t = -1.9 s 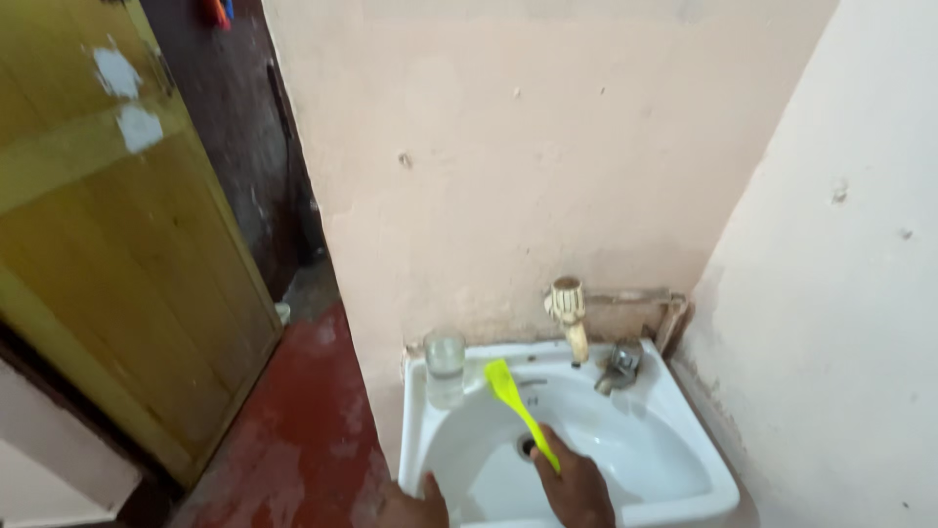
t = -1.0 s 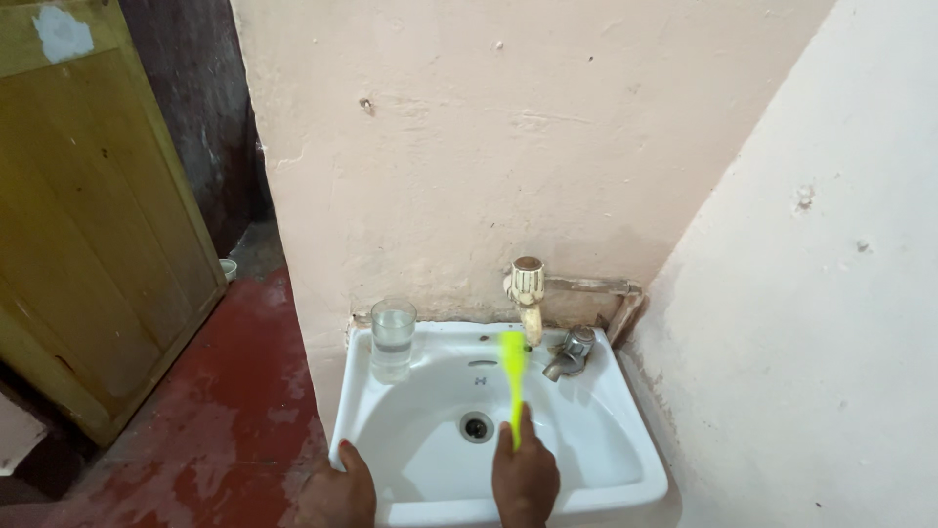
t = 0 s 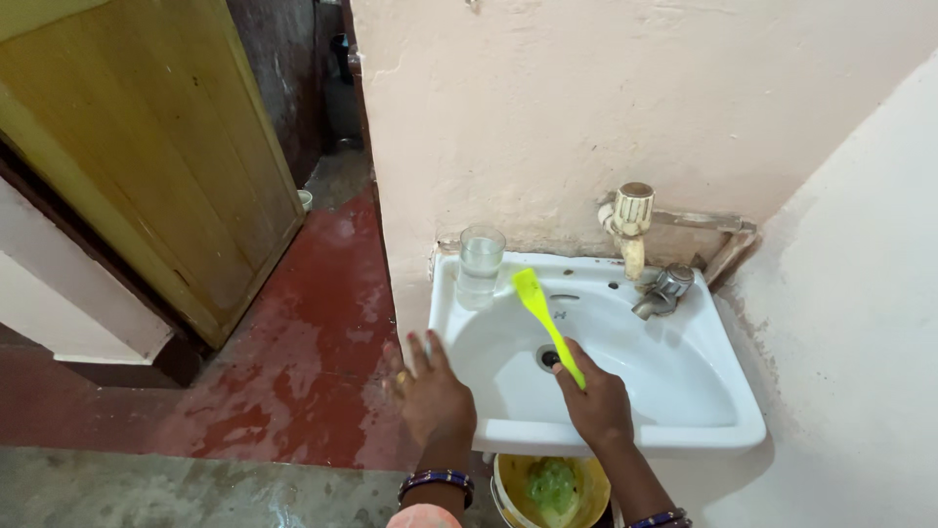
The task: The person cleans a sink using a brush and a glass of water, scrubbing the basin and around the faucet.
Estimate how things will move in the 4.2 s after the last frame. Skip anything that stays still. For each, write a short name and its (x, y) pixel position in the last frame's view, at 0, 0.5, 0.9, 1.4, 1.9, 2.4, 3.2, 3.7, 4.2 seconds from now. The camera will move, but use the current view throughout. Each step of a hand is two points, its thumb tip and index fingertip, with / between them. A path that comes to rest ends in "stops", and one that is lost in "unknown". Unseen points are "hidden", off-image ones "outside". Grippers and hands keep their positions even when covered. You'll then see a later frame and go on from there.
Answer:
neon yellow-green scrub brush: (547, 321) (544, 288) (618, 296) (596, 307) (628, 307) (614, 318) (727, 368) (704, 360) (711, 372)
left hand: (444, 372)/(424, 331) (450, 379)/(444, 337) (453, 374)/(448, 335) (461, 375)/(455, 340) (471, 385)/(477, 373) (470, 377)/(472, 367) (466, 378)/(465, 370) stops
right hand: (556, 368)/(568, 339) (558, 332)/(570, 305) (619, 337)/(634, 312) (595, 348)/(614, 322) (614, 349)/(634, 327) (614, 362)/(636, 341) (711, 418)/(741, 403) (705, 404)/(723, 392) (707, 413)/(727, 397)

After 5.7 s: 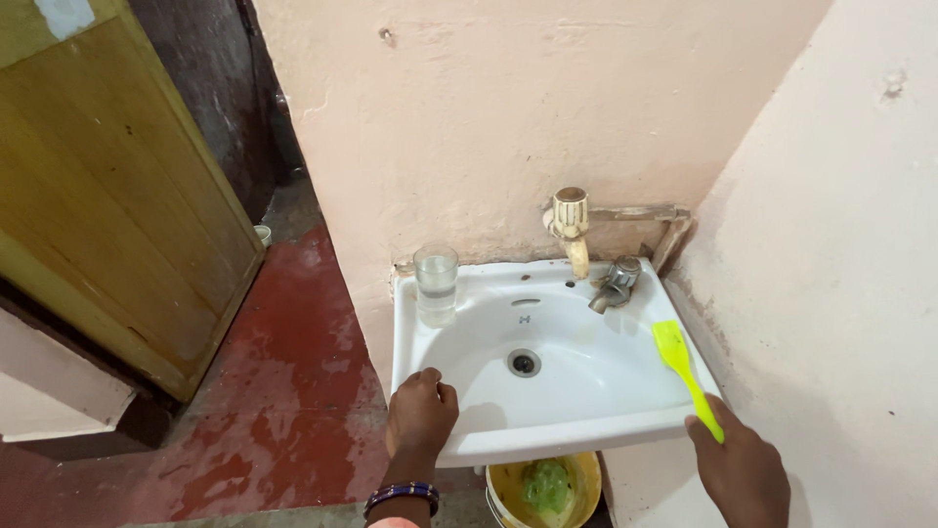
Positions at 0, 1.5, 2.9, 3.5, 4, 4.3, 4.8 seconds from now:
neon yellow-green scrub brush: (684, 374) (688, 386) (567, 382) (579, 373) (587, 369) (584, 371) (528, 386)
right hand: (689, 418)/(707, 395) (699, 435)/(716, 410) (597, 398)/(603, 384) (597, 393)/(602, 377) (598, 399)/(600, 382) (594, 400)/(596, 385) (554, 407)/(556, 387)

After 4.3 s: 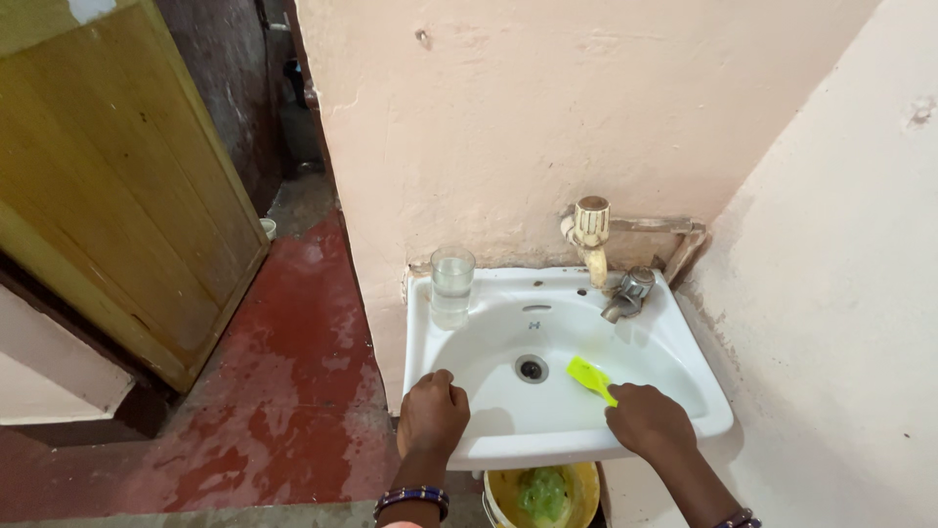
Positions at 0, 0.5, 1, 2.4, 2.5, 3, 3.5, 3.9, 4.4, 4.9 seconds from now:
neon yellow-green scrub brush: (598, 384) (541, 396) (539, 380) (519, 377) (520, 375) (508, 377) (516, 365) (529, 360) (534, 354) (544, 350)
right hand: (608, 414)/(608, 398) (567, 419)/(569, 398) (550, 407)/(551, 389) (539, 399)/(542, 384) (538, 396)/(542, 380) (539, 396)/(536, 383) (540, 390)/(540, 375) (544, 383)/(545, 368) (555, 386)/(555, 374) (561, 376)/(562, 363)

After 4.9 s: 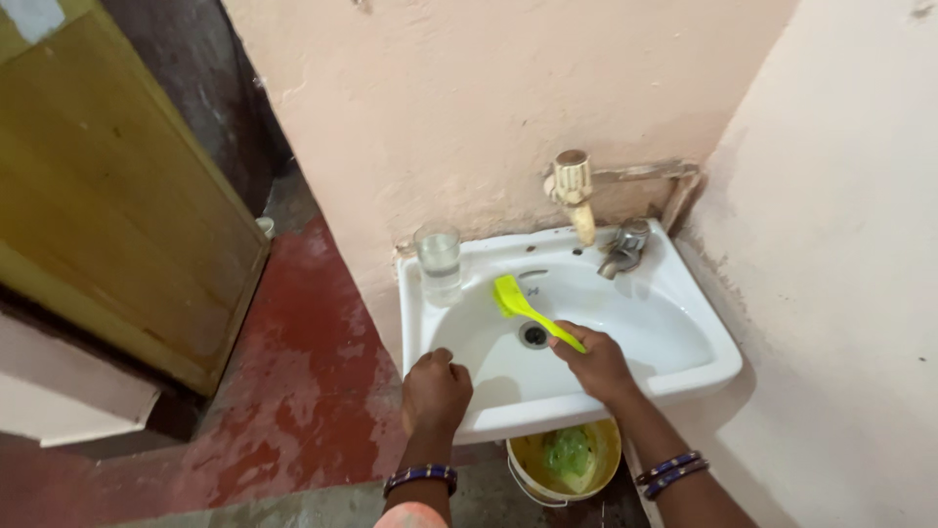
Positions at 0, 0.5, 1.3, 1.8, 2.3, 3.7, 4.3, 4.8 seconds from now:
neon yellow-green scrub brush: (533, 314) (522, 293) (512, 329) (563, 333) (545, 323) (543, 318) (546, 308) (561, 323)
clear drinking glass: (438, 265) (438, 265) (438, 265) (438, 265) (438, 265) (441, 289) (416, 280) (433, 283)
left hand: (452, 364)/(448, 359) (448, 351)/(444, 349) (472, 357)/(470, 354) (542, 371)/(537, 365) (490, 264)/(398, 211) (474, 301)/(435, 272) (450, 294)/(416, 261) (463, 299)/(421, 265)
right hand: (552, 338)/(554, 324) (549, 326)/(550, 311) (538, 352)/(540, 331) (573, 366)/(588, 347) (568, 361)/(572, 336) (559, 349)/(568, 333) (565, 351)/(579, 331) (584, 365)/(596, 344)

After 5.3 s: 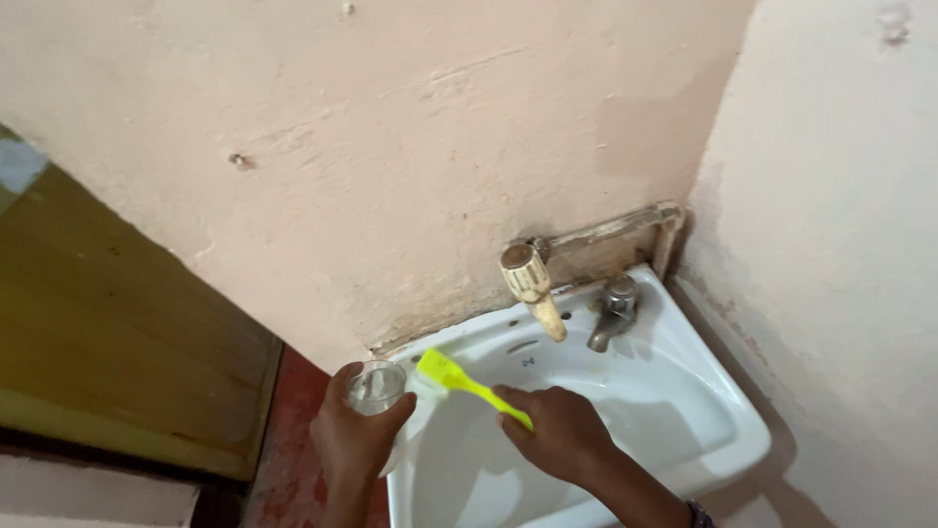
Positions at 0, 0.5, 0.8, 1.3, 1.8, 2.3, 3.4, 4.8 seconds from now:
neon yellow-green scrub brush: (472, 386) (463, 378) (464, 385) (456, 397) (488, 371) (475, 392) (510, 473) (494, 492)
clear drinking glass: (377, 392) (383, 379) (391, 372) (403, 376) (379, 397) (368, 416) (359, 435) (377, 524)
left hand: (411, 398)/(356, 369) (414, 389)/(359, 360) (421, 385)/(369, 356) (433, 389)/(381, 356) (415, 396)/(355, 380) (407, 406)/(344, 397) (397, 429)/(331, 415) outside/(365, 482)
right hand: (501, 422)/(494, 393) (491, 421)/(483, 389) (494, 426)/(484, 397) (499, 416)/(486, 387) (512, 414)/(502, 384) (507, 431)/(497, 404) (559, 481)/(534, 457) (538, 497)/(521, 476)

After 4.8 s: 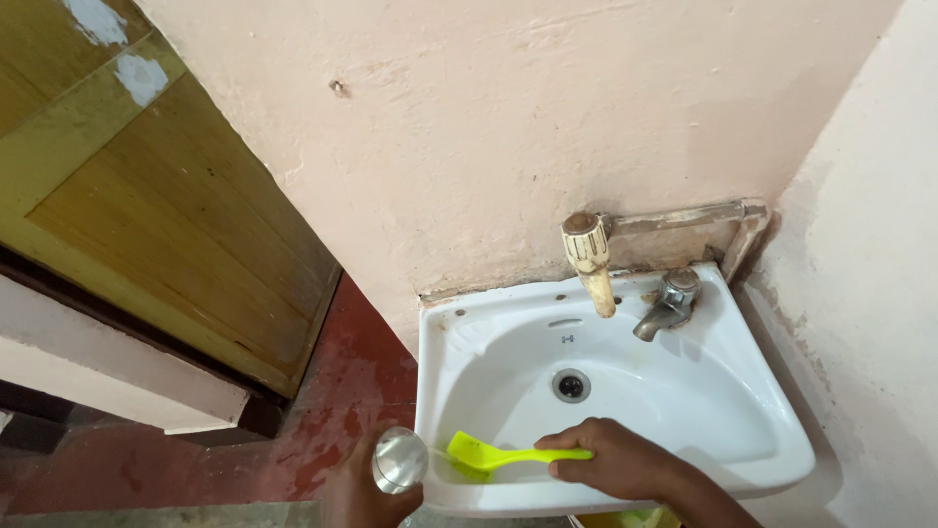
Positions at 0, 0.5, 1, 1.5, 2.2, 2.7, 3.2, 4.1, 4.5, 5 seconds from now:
neon yellow-green scrub brush: (513, 456) (564, 436) (599, 439) (651, 450) (655, 457) (679, 449) (705, 462) (725, 456) (729, 447) (754, 385)
clear drinking glass: (397, 461) (387, 375) (469, 387) (507, 388) (579, 403) (656, 405) (686, 422) (716, 418) (715, 418) (687, 379)
left hand: (416, 487)/(392, 420) (430, 381)/(380, 344) (501, 412)/(469, 356) (514, 426)/(524, 350) (576, 443)/(597, 372) (649, 447)/(673, 374) (684, 466)/(708, 395) (696, 454)/(731, 390) (698, 452)/(730, 383) (698, 414)/(695, 334)
right hand: (556, 470)/(542, 447) (590, 464)/(578, 439) (631, 473)/(618, 448) (683, 478)/(679, 460) (695, 495)/(693, 470) (706, 475)/(703, 452) (713, 494)/(719, 467) (737, 490)/(743, 470) (739, 482)/(744, 464) (767, 425)/(775, 398)

